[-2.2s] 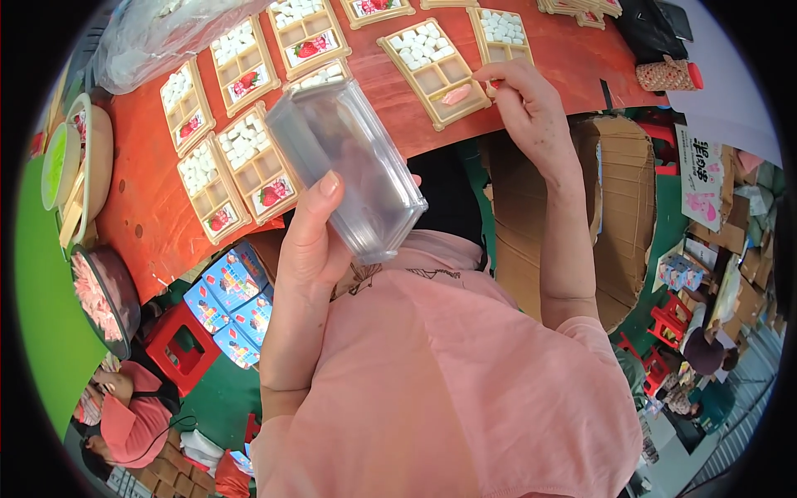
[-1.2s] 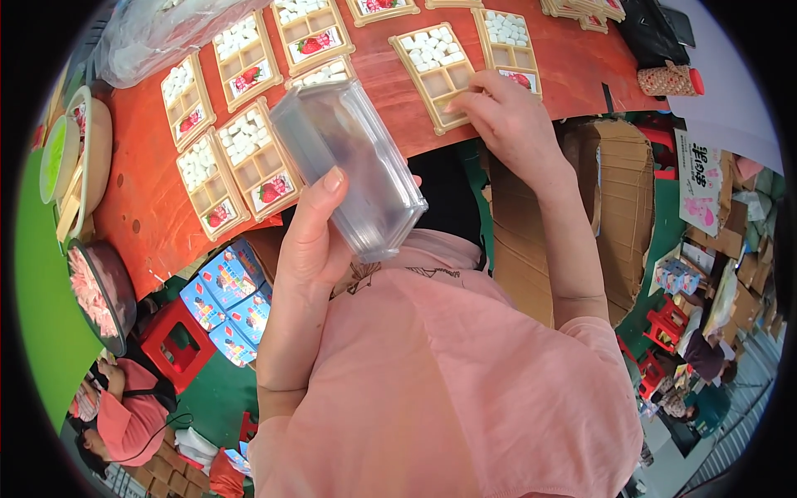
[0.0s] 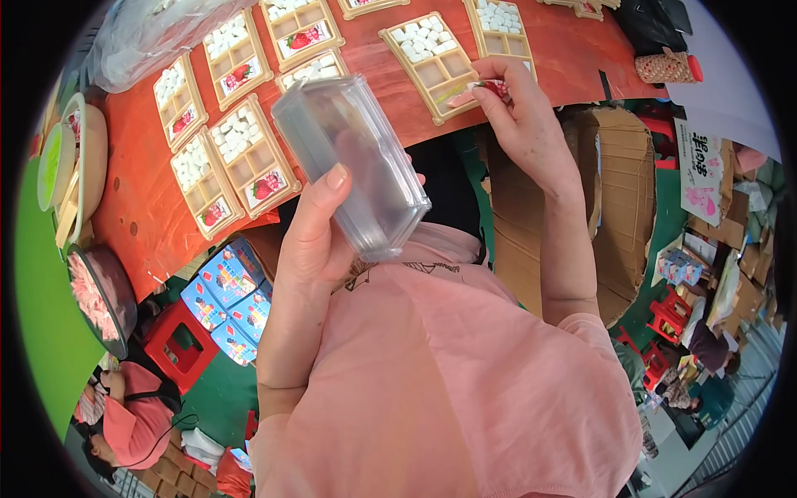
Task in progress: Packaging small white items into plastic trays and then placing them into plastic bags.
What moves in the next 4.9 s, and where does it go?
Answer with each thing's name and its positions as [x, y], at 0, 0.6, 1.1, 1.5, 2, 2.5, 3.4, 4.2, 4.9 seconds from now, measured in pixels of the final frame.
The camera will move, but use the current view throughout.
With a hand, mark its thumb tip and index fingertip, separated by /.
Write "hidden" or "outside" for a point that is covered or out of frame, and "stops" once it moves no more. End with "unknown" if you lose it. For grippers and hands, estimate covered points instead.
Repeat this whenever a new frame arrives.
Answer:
stack of clear plastic lids: [351, 164] [351, 168] [359, 168] [364, 153] [378, 141] [397, 155] [419, 129] [386, 135] [385, 129]
beige tray with white candies: [435, 67] [430, 67] [446, 64] [446, 64] [449, 64] [424, 66] [413, 68] [396, 61] [406, 64]
small strawberry-print packet: [488, 91] [445, 95] [451, 93] [449, 93] [451, 92] [434, 97] [451, 97] [433, 79] [432, 85]
left hand: [336, 165]/[379, 139] [335, 167]/[380, 140] [345, 166]/[387, 143] [343, 147]/[393, 127] [381, 136]/[414, 125] [406, 151]/[419, 129] [417, 111]/[450, 105] [385, 122]/[418, 108] [387, 113]/[409, 99]
right hand: [476, 89]/[480, 71] [470, 108]/[454, 85] [469, 120]/[454, 89] [479, 122]/[462, 94] [469, 95]/[480, 91] [451, 86]/[464, 88] [458, 92]/[467, 96] [444, 70]/[449, 68] [438, 111]/[430, 84]

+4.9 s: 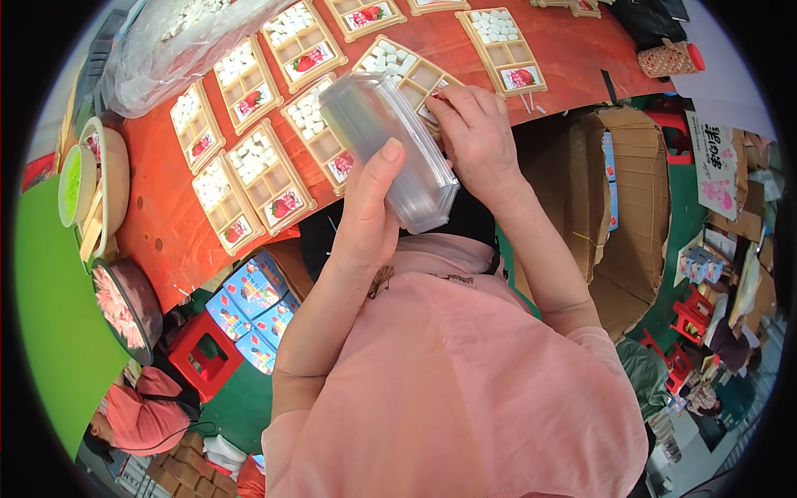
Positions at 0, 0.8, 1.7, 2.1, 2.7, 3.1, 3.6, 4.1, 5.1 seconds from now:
stack of clear plastic lids: [390, 149] [390, 142] [392, 140] [390, 147] [386, 141] [376, 111] [375, 108] [357, 127] [405, 142]
beige tray with white candies: [408, 82] [434, 64] [434, 64] [434, 64] [434, 64] [434, 64] [434, 64] [434, 64] [444, 77]
clear plastic lid: hidden hidden hidden hidden [416, 134] [446, 69] [416, 72] [428, 62] [440, 75]
clear plastic lid: hidden hidden hidden hidden hidden hidden hidden [428, 15] [344, 11]
left hand: [388, 136]/[413, 117] [382, 136]/[421, 133] [400, 145]/[424, 132] [387, 146]/[425, 137] [421, 164]/[425, 124] [398, 102]/[397, 87] [395, 108]/[407, 89] [333, 144]/[394, 84] [398, 134]/[435, 116]
right hand: [443, 126]/[433, 101] [409, 158]/[411, 168] [419, 159]/[416, 169] [417, 157]/[412, 171] [426, 163]/[429, 168] [476, 58]/[478, 61] [433, 97]/[422, 86] [490, 44]/[483, 18] [440, 88]/[463, 49]

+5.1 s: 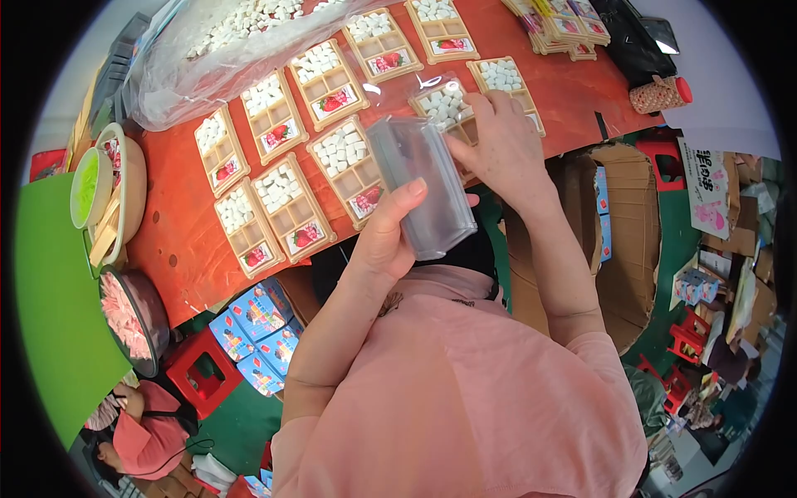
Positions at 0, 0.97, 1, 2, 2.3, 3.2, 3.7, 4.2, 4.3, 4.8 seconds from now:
stack of clear plastic lids: [422, 186] [408, 203] [406, 203] [378, 205] [363, 204] [410, 196] [412, 197] [423, 184] [424, 189] [392, 167]
beige tray with white candies: [509, 96] [509, 96] [509, 96] [509, 96] [509, 96] [509, 96] [512, 98] [537, 104] stops
beige tray with white candies: [441, 27] [441, 27] [441, 27] [441, 27] [441, 27] [441, 27] [441, 27] [441, 27] [440, 31] [455, 40]
clear plastic lid: [401, 81] [401, 81] [401, 81] [364, 68] [358, 65] [510, 98] [515, 99] [538, 106] stops
left hand: [419, 179]/[447, 162] [424, 203]/[428, 175] [421, 205]/[426, 175] [383, 206]/[400, 176] [372, 208]/[388, 173] [418, 196]/[426, 170] [425, 196]/[432, 173] [421, 181]/[448, 162] [422, 185]/[448, 164] [386, 158]/[416, 138]
right hand: [451, 134]/[473, 98] [446, 143]/[454, 109] [449, 139]/[457, 106] [363, 105]/[391, 39] [365, 99]/[382, 37] [521, 85]/[521, 72] [490, 87]/[499, 63] [454, 49]/[466, 25] [426, 35]/[441, 13] [443, 45]/[460, 14]

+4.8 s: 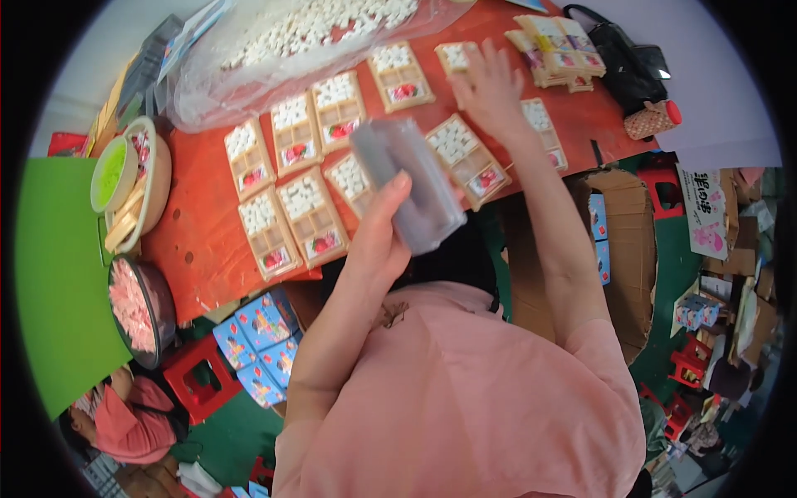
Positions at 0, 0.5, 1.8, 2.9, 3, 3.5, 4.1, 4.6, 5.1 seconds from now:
stack of clear plastic lids: [408, 183] [402, 180] [425, 78] [331, 72] [320, 78] [312, 92] [369, 84] [409, 56] [413, 63]
beige tray with white candies: [466, 75] [451, 63] stops
clear plastic lid: hidden hidden [476, 66] [394, 51] [384, 55] [404, 63] [442, 71] [452, 65] [449, 69]
left hand: [404, 174]/[429, 160] [389, 168]/[430, 173] [428, 56]/[439, 62] [306, 55]/[327, 51] [294, 62]/[313, 57] [280, 82]/[306, 72] [353, 64]/[372, 63] [414, 30]/[420, 41] [418, 37]/[423, 48]
right hand: [455, 79]/[472, 51] [418, 192]/[416, 201] [496, 58]/[483, 51] [426, 45]/[425, 44] [423, 52]/[425, 49] [440, 53]/[444, 49] [451, 47]/[451, 43] [469, 45]/[479, 35] [461, 54]/[469, 44]

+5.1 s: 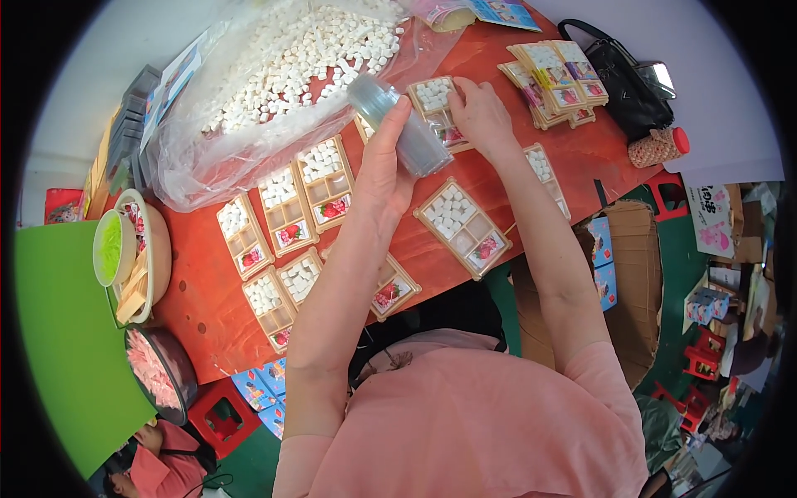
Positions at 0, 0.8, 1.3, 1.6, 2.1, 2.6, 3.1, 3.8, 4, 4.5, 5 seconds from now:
stack of clear plastic lids: [400, 126] [366, 176] [362, 198] [354, 205] [349, 218] [340, 195] [343, 165] [335, 144] [355, 144] [359, 135] [368, 140]
beige tray with white candies: [441, 113] [472, 122] [475, 114] stops
clear plastic lid: [441, 113] [472, 121] [475, 113] stops
clear plastic lid: hidden hidden hidden hidden [356, 229] [387, 160] [398, 138] [399, 138] [404, 140] [416, 137] [415, 140]
left hand: [402, 99]/[410, 101] [353, 149]/[369, 142] [343, 178]/[363, 165] [332, 188]/[360, 170] [330, 205]/[370, 198] [336, 181]/[352, 163] [347, 147]/[355, 142] [328, 120]/[346, 120] [353, 123]/[365, 120] [360, 115]/[373, 113] [367, 117]/[380, 115]
right hand: [452, 95]/[460, 80] [455, 120]/[471, 93] [446, 102]/[458, 78] [391, 179]/[383, 178] [359, 233]/[361, 237] [419, 150]/[413, 157] [431, 131]/[432, 134] [425, 133]/[429, 135] [429, 136]/[436, 140] [444, 127]/[446, 134] [421, 126]/[437, 107]

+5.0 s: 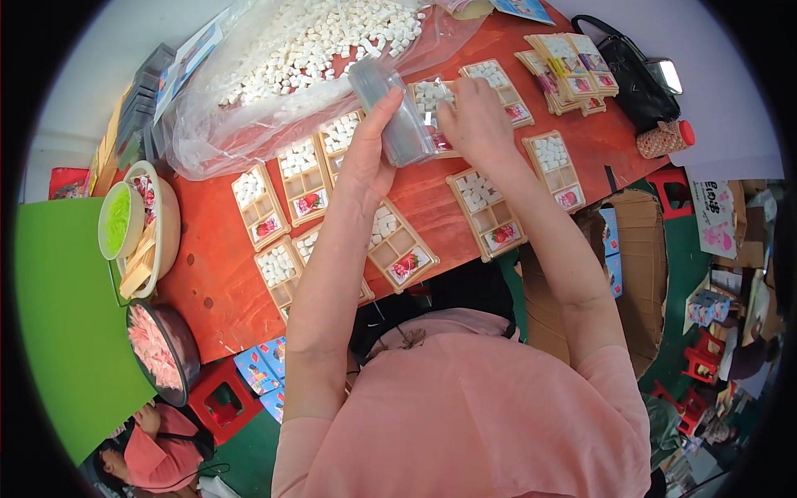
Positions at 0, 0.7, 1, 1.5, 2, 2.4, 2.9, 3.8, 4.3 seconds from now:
stack of clear plastic lids: [392, 112] [390, 112] [386, 114] [354, 131] [340, 195] [311, 223] [299, 242] [348, 208] [341, 191]
beige tray with white candies: [345, 149] [345, 149] [345, 149] [345, 149] [345, 149] [345, 149] [362, 146] [371, 159] [371, 159]
clear plastic lid: hidden hidden hidden hidden hidden hidden hidden [363, 205] [387, 156]
left hand: [394, 89]/[404, 91] [390, 88]/[398, 92] [388, 91]/[396, 98] [355, 105]/[366, 111] [309, 176]/[341, 160] [300, 208]/[325, 190] [281, 227]/[303, 208] [346, 194]/[373, 188] [349, 176]/[352, 162]
right hand: [441, 104]/[456, 88] [433, 114]/[448, 90] [425, 115]/[445, 89] [415, 120]/[418, 85] [413, 99]/[428, 71] [348, 188]/[347, 192] [346, 153]/[356, 109] [373, 219]/[371, 227] [417, 154]/[414, 158]

